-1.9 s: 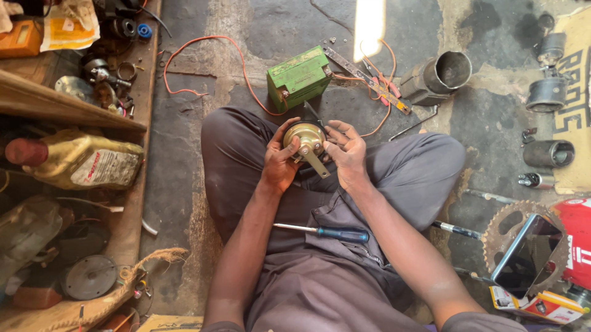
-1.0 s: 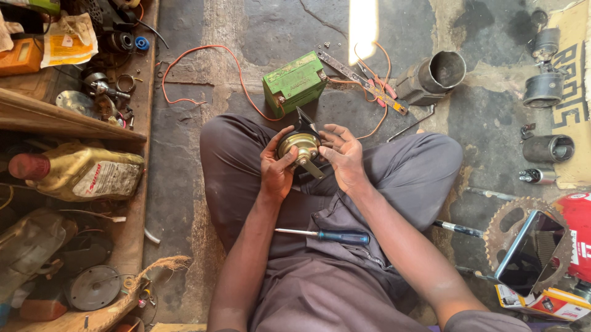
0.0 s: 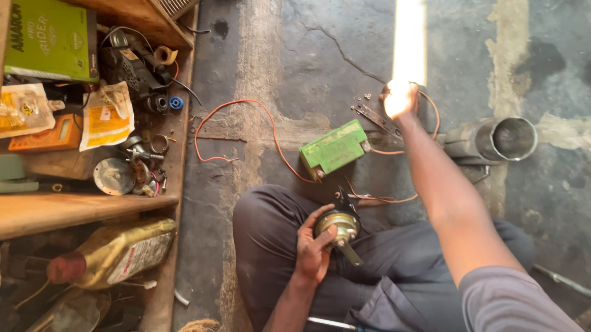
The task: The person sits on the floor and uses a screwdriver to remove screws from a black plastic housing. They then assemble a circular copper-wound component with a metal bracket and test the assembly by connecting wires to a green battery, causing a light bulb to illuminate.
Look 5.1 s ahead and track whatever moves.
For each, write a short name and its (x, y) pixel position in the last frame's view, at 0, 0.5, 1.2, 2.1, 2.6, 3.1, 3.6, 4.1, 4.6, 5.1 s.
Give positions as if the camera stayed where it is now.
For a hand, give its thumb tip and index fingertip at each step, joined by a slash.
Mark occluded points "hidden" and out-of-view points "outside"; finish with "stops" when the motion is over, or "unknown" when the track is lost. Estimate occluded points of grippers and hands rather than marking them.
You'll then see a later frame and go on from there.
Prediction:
right hand: (384, 91)/(386, 92) (370, 100)/(367, 94) (333, 225)/(327, 211) (340, 203)/(336, 198) (368, 97)/(362, 91) (370, 99)/(373, 98) (373, 197)/(370, 190) (346, 232)/(338, 229) stops

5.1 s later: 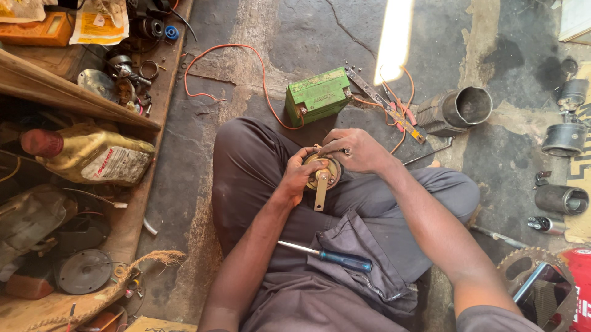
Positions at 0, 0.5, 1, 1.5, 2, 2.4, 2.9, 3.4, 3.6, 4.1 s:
right hand: (332, 155)/(321, 152) (343, 151)/(330, 152) (362, 119)/(352, 117) (336, 151)/(319, 150) (330, 158)/(323, 153) (333, 158)/(325, 157) (336, 155)/(324, 156) (344, 155)/(328, 158) (343, 152)/(332, 158) (340, 151)/(326, 156)

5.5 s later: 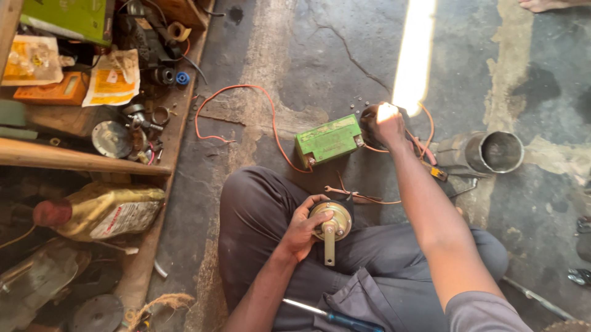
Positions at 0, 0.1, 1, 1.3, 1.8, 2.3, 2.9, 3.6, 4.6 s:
round brass horn with metal bracket: (330, 220) (329, 220) (318, 214) (313, 216) (313, 219) (314, 219) (312, 213) (317, 215) (318, 223)
left hand: (330, 213)/(328, 201) (326, 210)/(326, 198) (300, 215)/(304, 194) (297, 217)/(295, 197) (298, 219)/(295, 199) (301, 221)/(295, 200) (292, 215)/(292, 196) (302, 212)/(304, 198) (307, 239)/(305, 206)
right hand: (367, 115)/(365, 112) (369, 115)/(367, 115) (376, 208)/(375, 206) (335, 236)/(342, 226) (335, 233)/(344, 228) (335, 231)/(347, 230) (342, 228)/(347, 223) (388, 109)/(391, 105) (384, 159)/(381, 158)

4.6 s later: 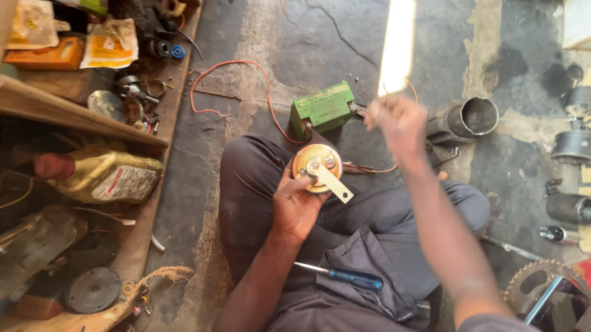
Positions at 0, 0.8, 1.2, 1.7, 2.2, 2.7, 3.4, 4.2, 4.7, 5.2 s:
round brass horn with metal bracket: (317, 167) (329, 162) (331, 161) (325, 162) stops
left hand: (307, 181)/(304, 154) (319, 173)/(321, 159) (324, 176)/(327, 158) (321, 175)/(318, 158) (323, 175)/(316, 155) (325, 178)/(316, 156) (324, 179)/(316, 156) (325, 179)/(317, 157) (318, 177)/(311, 156) (317, 180)/(310, 157)
right hand: (376, 109)/(373, 110) (345, 183)/(346, 175) (343, 187)/(344, 178) (338, 184)/(342, 178) (337, 187)/(342, 175) (337, 186)/(344, 177) (341, 188)/(345, 178) (340, 187)/(345, 179) (337, 195)/(345, 179) (336, 196)/(344, 192)

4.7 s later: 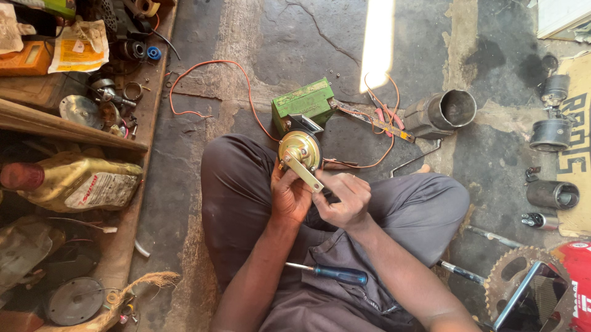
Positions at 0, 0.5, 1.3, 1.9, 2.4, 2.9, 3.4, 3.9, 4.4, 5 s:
round brass horn with metal bracket: (299, 152) (300, 153) (293, 155) (320, 167) (306, 176) (308, 172) (300, 167) (298, 121) (322, 82) (324, 95)
left hand: (298, 169)/(291, 149) (297, 173)/(290, 150) (301, 170)/(280, 146) (321, 187)/(304, 149) (314, 178)/(301, 150) (309, 177)/(293, 145) (297, 165)/(284, 152) (295, 119)/(283, 106) (320, 81)/(306, 70) (316, 88)/(308, 83)
right hand: (316, 186)/(321, 170) (314, 187)/(321, 183) (319, 182)/(319, 176) (343, 159)/(335, 149) (327, 169)/(319, 163) (330, 163)/(331, 158) (351, 82)/(351, 76) (335, 74)/(337, 72) (341, 63)/(340, 57) (349, 71)/(348, 65)

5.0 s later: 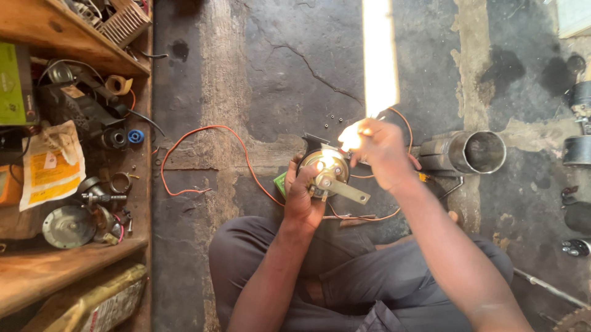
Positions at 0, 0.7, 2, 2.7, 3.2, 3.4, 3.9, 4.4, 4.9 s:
round brass horn with metal bracket: (324, 171) (310, 175) (388, 276) (348, 275) (364, 265) (371, 259) (360, 250) stops
left hand: (315, 167)/(304, 156) (303, 169)/(292, 160) (389, 267)/(377, 246) (346, 269)/(336, 246) (363, 261)/(351, 228) (373, 250)/(361, 223) (357, 239)/(347, 219) (356, 242)/(346, 223) (356, 242)/(348, 224)
right hand: (350, 142)/(347, 135) (343, 122)/(342, 118) (426, 279)/(426, 273) (381, 280)/(380, 275) (399, 260)/(391, 252) (404, 253)/(401, 246) (391, 248)/(388, 241) (386, 248)/(381, 239) (385, 250)/(386, 244)

